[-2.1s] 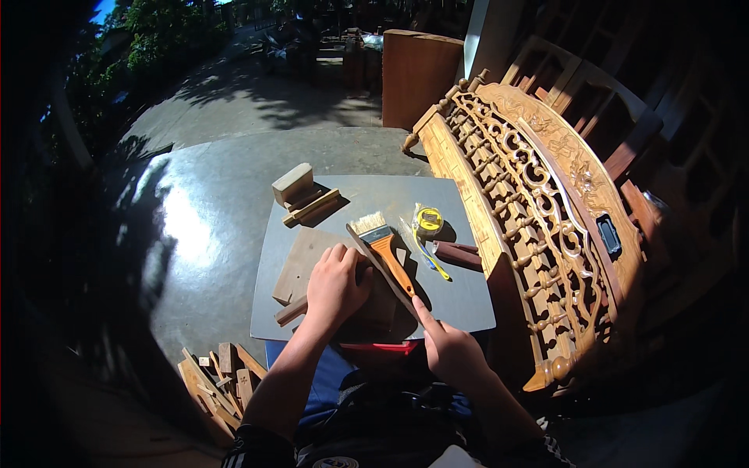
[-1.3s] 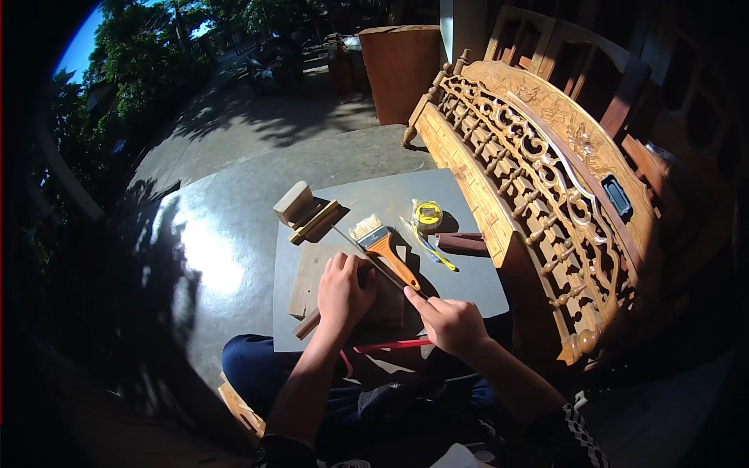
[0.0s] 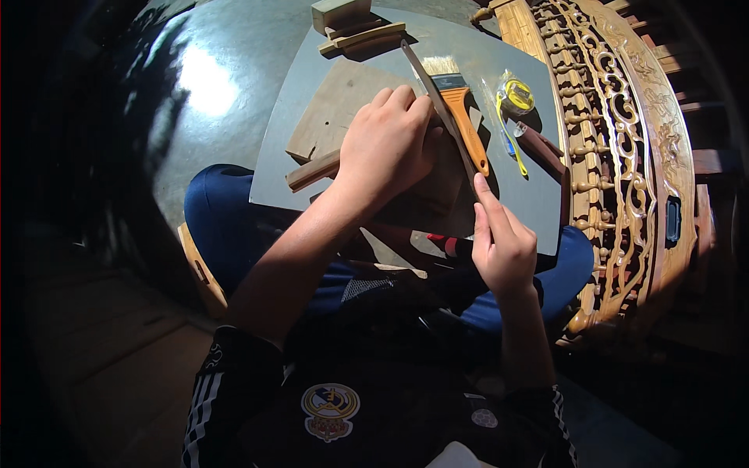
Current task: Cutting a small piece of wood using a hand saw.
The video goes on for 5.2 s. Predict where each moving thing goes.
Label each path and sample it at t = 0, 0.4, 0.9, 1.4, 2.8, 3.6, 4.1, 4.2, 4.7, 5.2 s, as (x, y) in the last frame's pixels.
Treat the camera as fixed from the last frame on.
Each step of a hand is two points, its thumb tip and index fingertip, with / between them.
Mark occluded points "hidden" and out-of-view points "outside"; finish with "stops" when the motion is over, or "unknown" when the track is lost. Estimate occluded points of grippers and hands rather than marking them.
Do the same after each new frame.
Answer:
long flat metal file: (446, 115) (449, 137) (437, 115) (452, 137) (469, 187) (454, 145) (450, 119) (450, 127) (466, 148) (482, 174)
dark wood strip: (351, 156) (340, 153) (337, 152) (345, 157) (351, 160) (350, 159) (359, 156) (357, 155) (366, 149) (374, 143)
right hand: (478, 210)/(477, 178) (485, 243)/(482, 206) (470, 218)/(469, 176) (487, 242)/(483, 211) (490, 270)/(506, 249) (486, 242)/(490, 218) (481, 213)/(483, 194) (481, 218)/(482, 200) (499, 231)/(501, 194) (506, 264)/(515, 262)

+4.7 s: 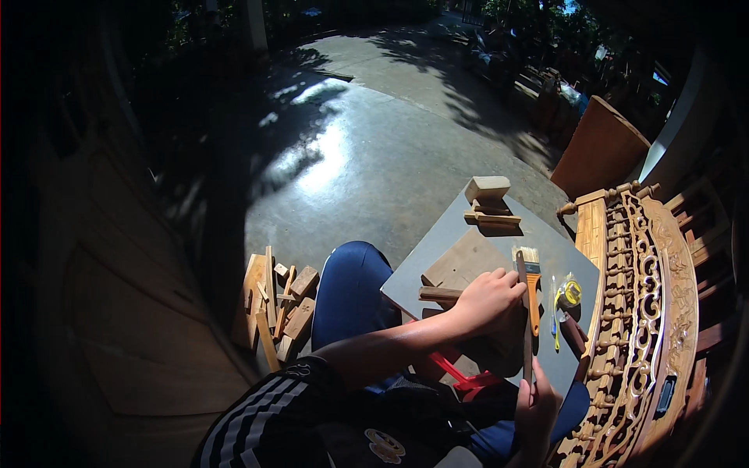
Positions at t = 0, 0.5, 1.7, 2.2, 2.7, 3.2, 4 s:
long flat metal file: (528, 322) (531, 342) (529, 298) (528, 328) (530, 304) stops
right hand: (527, 385)/(539, 359) (524, 408)/(530, 409) (528, 367)/(535, 340) (526, 400)/(530, 397) (531, 372)/(538, 345) (525, 376)/(540, 351) (534, 371)/(539, 359)

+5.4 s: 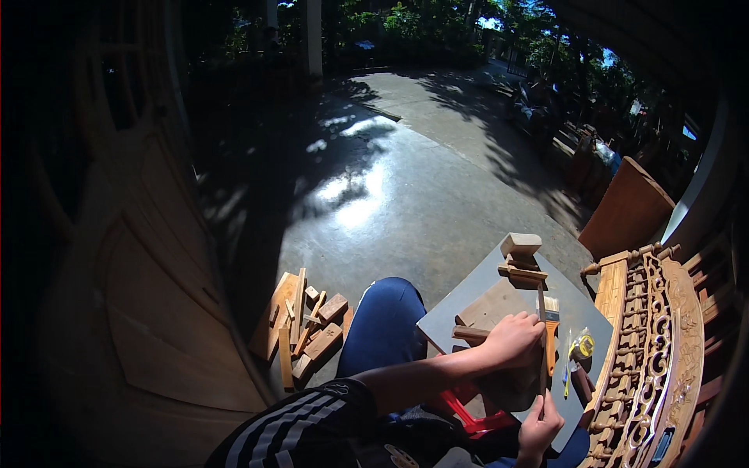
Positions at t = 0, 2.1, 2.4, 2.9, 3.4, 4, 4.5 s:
long flat metal file: (543, 345) (534, 368) (538, 370) (545, 352) (543, 339) (539, 320) (534, 341)
dark wood strip: (491, 339) (477, 337) (480, 336) (482, 331) (475, 330) stops
right hand: (542, 401)/(545, 391) (526, 429)/(531, 420) (535, 428)/(539, 421) (540, 403)/(543, 397) (524, 399)/(542, 374) (518, 387)/(537, 356) (523, 415)/(535, 383)

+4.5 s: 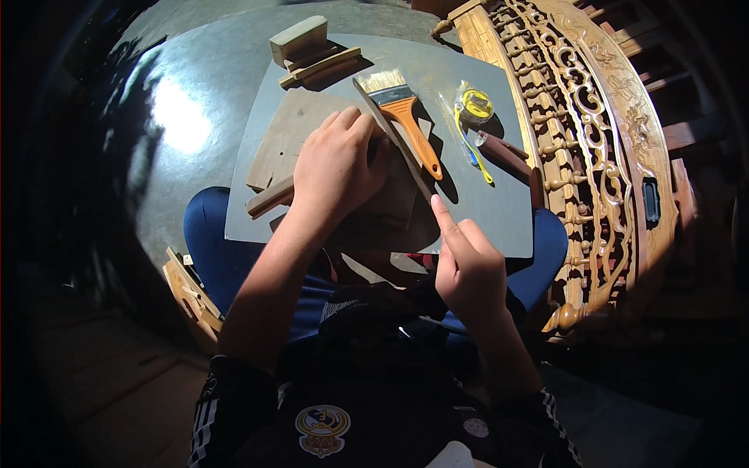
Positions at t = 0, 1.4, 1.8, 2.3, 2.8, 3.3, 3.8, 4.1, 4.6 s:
long flat metal file: (398, 140) (390, 115) (399, 141) (421, 167) (427, 172) (394, 129) (391, 120) (423, 174) (400, 147)
right hand: (453, 243)/(437, 197) (436, 210)/(423, 164) (453, 240)/(438, 197) (466, 261)/(453, 223) (472, 266)/(464, 229) (448, 227)/(433, 186) (443, 220)/(426, 177) (469, 269)/(460, 236) (453, 252)/(440, 207)

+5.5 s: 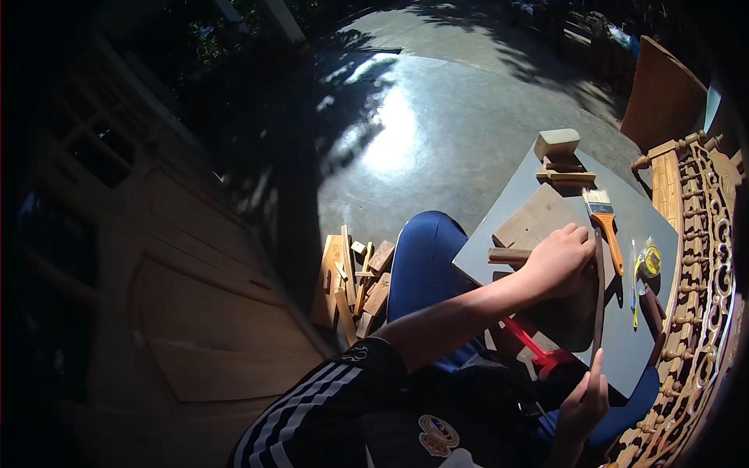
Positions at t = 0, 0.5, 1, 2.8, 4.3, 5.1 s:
long flat metal file: (600, 292) (597, 271) (597, 282) (599, 284) (593, 295) (595, 249)
left hand: (584, 271)/(582, 257) (581, 263)/(578, 250) (583, 269)/(580, 254) (584, 268)/(581, 253) (583, 266)/(582, 252) (426, 455)/(461, 454)
right hand: (590, 379)/(602, 351) (595, 357)/(606, 325) (583, 360)/(581, 370) (587, 362)/(600, 334) (571, 383)/(591, 353) (587, 330)/(597, 292)

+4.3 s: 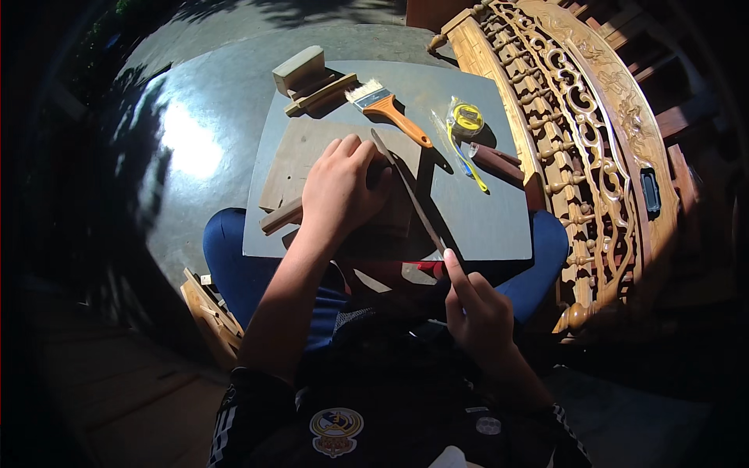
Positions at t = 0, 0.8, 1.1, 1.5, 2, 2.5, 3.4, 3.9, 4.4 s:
long flat metal file: (412, 194) (389, 147) (389, 144) (394, 144) (404, 170) (396, 148) (389, 147) (406, 166) (415, 187)
dark wood strip: (310, 202) (231, 244) (231, 244) (231, 244) (231, 244) (239, 242) (269, 220) (254, 241) (242, 243)
left hand: (384, 173)/(374, 159) outside outside outside/(207, 437) (390, 146)/(380, 142) (385, 165)/(380, 151) (385, 179)/(383, 125) (390, 176)/(385, 130) (392, 164)/(381, 120)
right hand: (452, 289)/(447, 253) (435, 227)/(417, 188) (433, 228)/(419, 191) (434, 223)/(421, 189) (434, 232)/(422, 195) (436, 226)/(420, 188) (428, 239)/(413, 199) (449, 244)/(437, 209) (462, 274)/(459, 264)

